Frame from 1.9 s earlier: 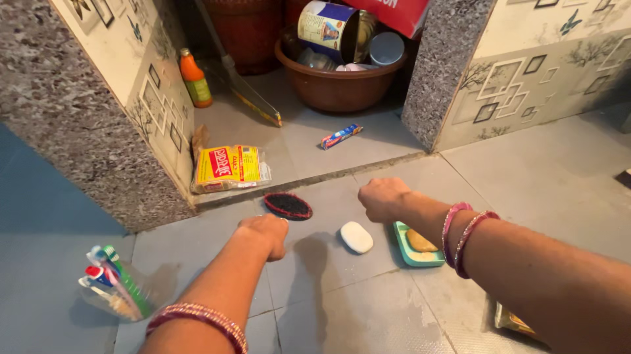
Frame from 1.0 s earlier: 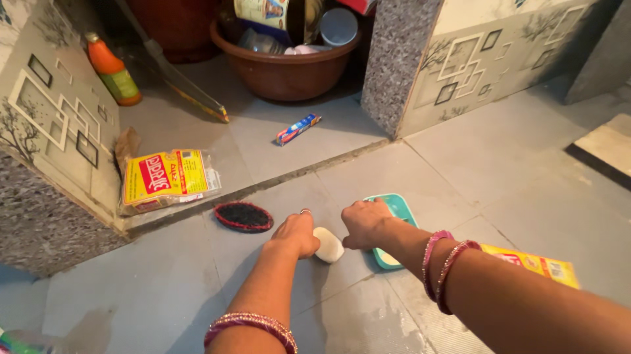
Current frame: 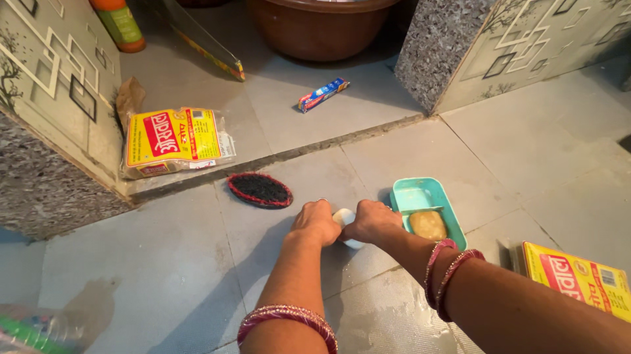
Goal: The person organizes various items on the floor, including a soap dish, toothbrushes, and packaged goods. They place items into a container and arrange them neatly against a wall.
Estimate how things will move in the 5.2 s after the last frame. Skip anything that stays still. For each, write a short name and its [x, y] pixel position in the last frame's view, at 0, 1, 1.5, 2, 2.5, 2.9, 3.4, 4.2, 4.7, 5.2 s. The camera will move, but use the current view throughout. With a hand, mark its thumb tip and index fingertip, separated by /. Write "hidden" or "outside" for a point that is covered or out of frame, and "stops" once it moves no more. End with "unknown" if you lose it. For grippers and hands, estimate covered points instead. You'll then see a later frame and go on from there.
white soap bar: [347, 225] [338, 233] [343, 230] [386, 200] [415, 184] [414, 196] [408, 195] [412, 193] [413, 194] [417, 194]
left hand: [339, 232]/[328, 215] [322, 226]/[312, 213] [323, 226]/[315, 211] [373, 206]/[368, 189] [392, 198]/[388, 178] [394, 197]/[387, 173] [399, 195]/[390, 177] [403, 198]/[393, 180] [403, 201]/[389, 183] [405, 207]/[394, 197]
right hand: [340, 240]/[362, 222] [335, 244]/[352, 226] [340, 240]/[357, 223] [387, 213]/[400, 195] [429, 195]/[427, 177] [429, 206]/[424, 184] [424, 201]/[415, 180] [426, 206]/[429, 186] [432, 205]/[437, 193] [451, 224]/[453, 226]

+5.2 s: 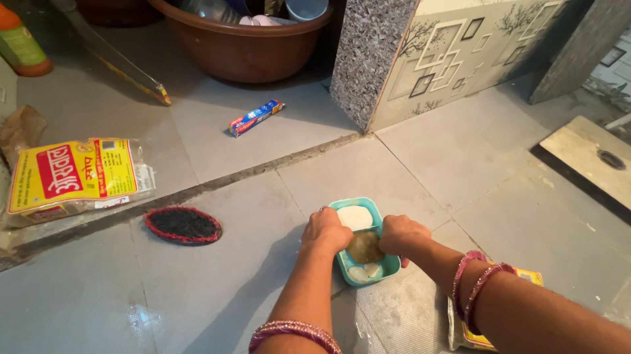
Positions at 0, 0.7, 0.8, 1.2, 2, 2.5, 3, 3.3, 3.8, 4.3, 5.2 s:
white soap bar: [355, 217] [335, 192] [322, 188] [219, 192] outside outside outside outside outside outside outside
teal soap dish: [363, 243] [345, 221] [334, 219] [218, 242] outside outside outside outside outside outside outside
left hand: [344, 232]/[334, 222] [324, 213]/[304, 193] [310, 210]/[293, 190] [208, 219]/[183, 195] outside outside outside outside [7, 324]/outside [40, 331]/outside [54, 326]/outside
right hand: [390, 245]/[392, 246] [377, 224]/[378, 228] [369, 220]/[368, 225] [268, 226]/[273, 234] [85, 280]/[102, 277] [65, 303]/[100, 280] [55, 313]/[96, 288] [73, 292]/[100, 266] [57, 280]/[91, 269] [74, 284]/[101, 274] [67, 287]/[85, 281]

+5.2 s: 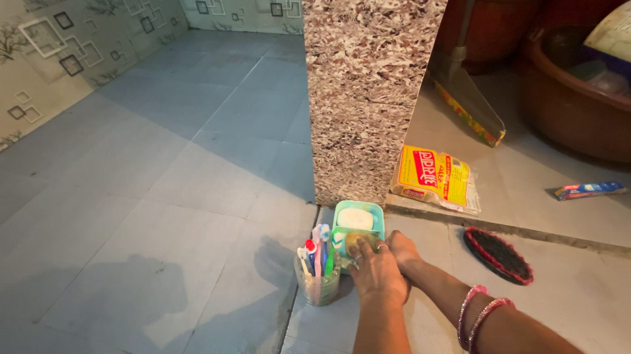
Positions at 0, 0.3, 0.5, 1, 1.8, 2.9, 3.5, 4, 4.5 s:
white soap bar: [355, 218] [347, 224] [342, 224] [337, 224] [324, 223] hidden hidden hidden hidden
teal soap dish: [357, 234] [358, 239] [356, 236] [354, 234] [345, 224] [352, 226] stops
clear holder with toothbrushes: [317, 269] [317, 269] [317, 269] [317, 269] [317, 269] hidden [320, 255] [318, 243] [319, 246]
left hand: [405, 279]/[376, 241] [404, 286]/[382, 247] [402, 283]/[380, 244] [405, 278]/[375, 244] [400, 268]/[360, 233] [336, 249]/[327, 190] [316, 247]/[300, 242] [323, 259]/[293, 247] [355, 288]/[340, 282]
right hand: [378, 250]/[385, 251] [386, 246]/[393, 241] [400, 240]/[411, 216] [381, 253]/[403, 240] [382, 249]/[389, 235] [365, 248]/[355, 234] [343, 260]/[334, 235] [349, 257]/[345, 233] [380, 272]/[372, 258]

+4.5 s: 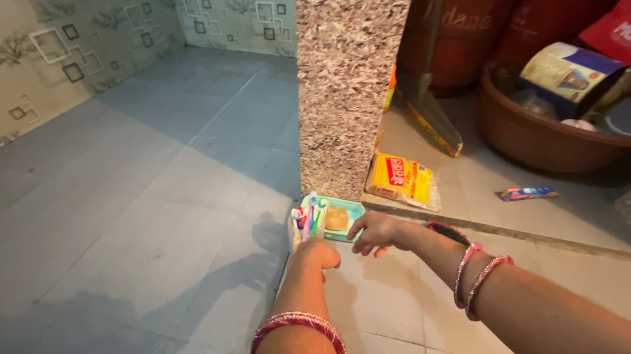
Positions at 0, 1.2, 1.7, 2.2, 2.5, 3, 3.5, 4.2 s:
yellow soap packet with loose clear end: [404, 181] [404, 181] [404, 181] [404, 181] [404, 181] [402, 181] [412, 204] [441, 260]
left hand: [336, 264]/[323, 261] [424, 249]/[421, 243] [410, 234]/[405, 225] [404, 224]/[402, 208] [413, 231]/[407, 210] [411, 229]/[407, 209] [420, 230]/[416, 223] [455, 237]/[439, 230]
right hand: [357, 250]/[351, 241] [478, 217]/[495, 244] [442, 227]/[444, 239] [473, 235]/[470, 237] [454, 237]/[453, 240] [441, 239]/[440, 236] [447, 246]/[446, 238] [481, 251]/[478, 239]

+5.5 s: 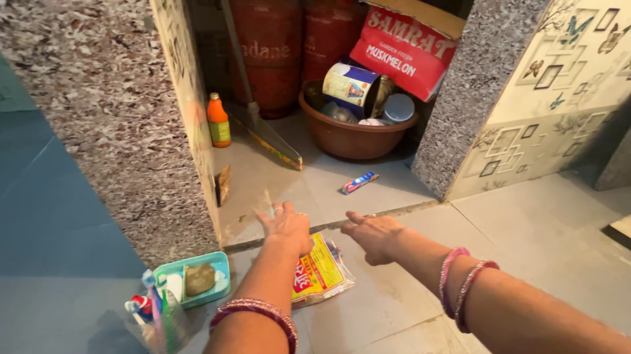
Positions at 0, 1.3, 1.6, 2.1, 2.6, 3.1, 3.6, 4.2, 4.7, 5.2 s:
full yellow soap packet: hidden [608, 352] [608, 352] [608, 352] [608, 352] [585, 343] [585, 339] [589, 344] stops
left hand: [305, 246]/[301, 225] [409, 262]/[408, 241] [430, 268]/[431, 247] [485, 293]/[485, 273] [522, 308]/[523, 286] [530, 330]/[518, 287] [554, 348]/[532, 289] [562, 351]/[539, 302] [560, 346]/[535, 301] [558, 344]/[531, 289]
right hand: [377, 254]/[344, 228] [535, 301]/[516, 276] [537, 299]/[519, 276] [585, 327]/[573, 305] outside/[594, 331] [581, 344]/[598, 327] [564, 330]/[593, 325] [571, 319]/[617, 339] [576, 322]/[601, 347] [580, 319]/[593, 335]

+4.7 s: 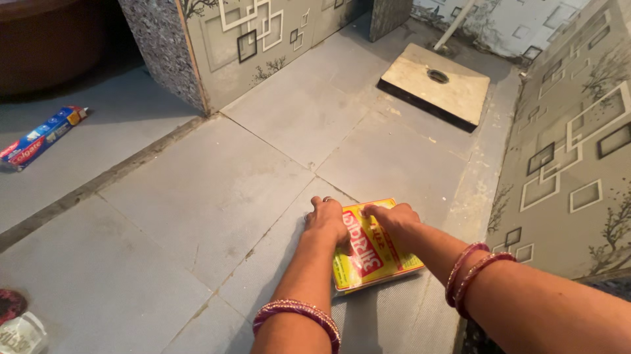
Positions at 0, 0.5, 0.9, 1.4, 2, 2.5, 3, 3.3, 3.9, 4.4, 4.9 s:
full yellow soap packet: [375, 246] [372, 250] [348, 243] [309, 230] [292, 234] [249, 256] [76, 313] [5, 337] outside hidden hidden
left hand: [353, 252]/[328, 207] [350, 252]/[322, 195] [327, 243]/[311, 207] [288, 235]/[275, 196] [284, 235]/[286, 214] [247, 243]/[250, 218] [133, 265]/[142, 237] [91, 279]/[100, 237] outside outside outside
right hand: [366, 210]/[391, 220] [366, 211]/[381, 217] [352, 187]/[353, 195] [298, 173]/[343, 164] [316, 222]/[293, 193] [292, 222]/[255, 192] [194, 240]/[148, 199] [156, 252]/[108, 204] outside outside outside

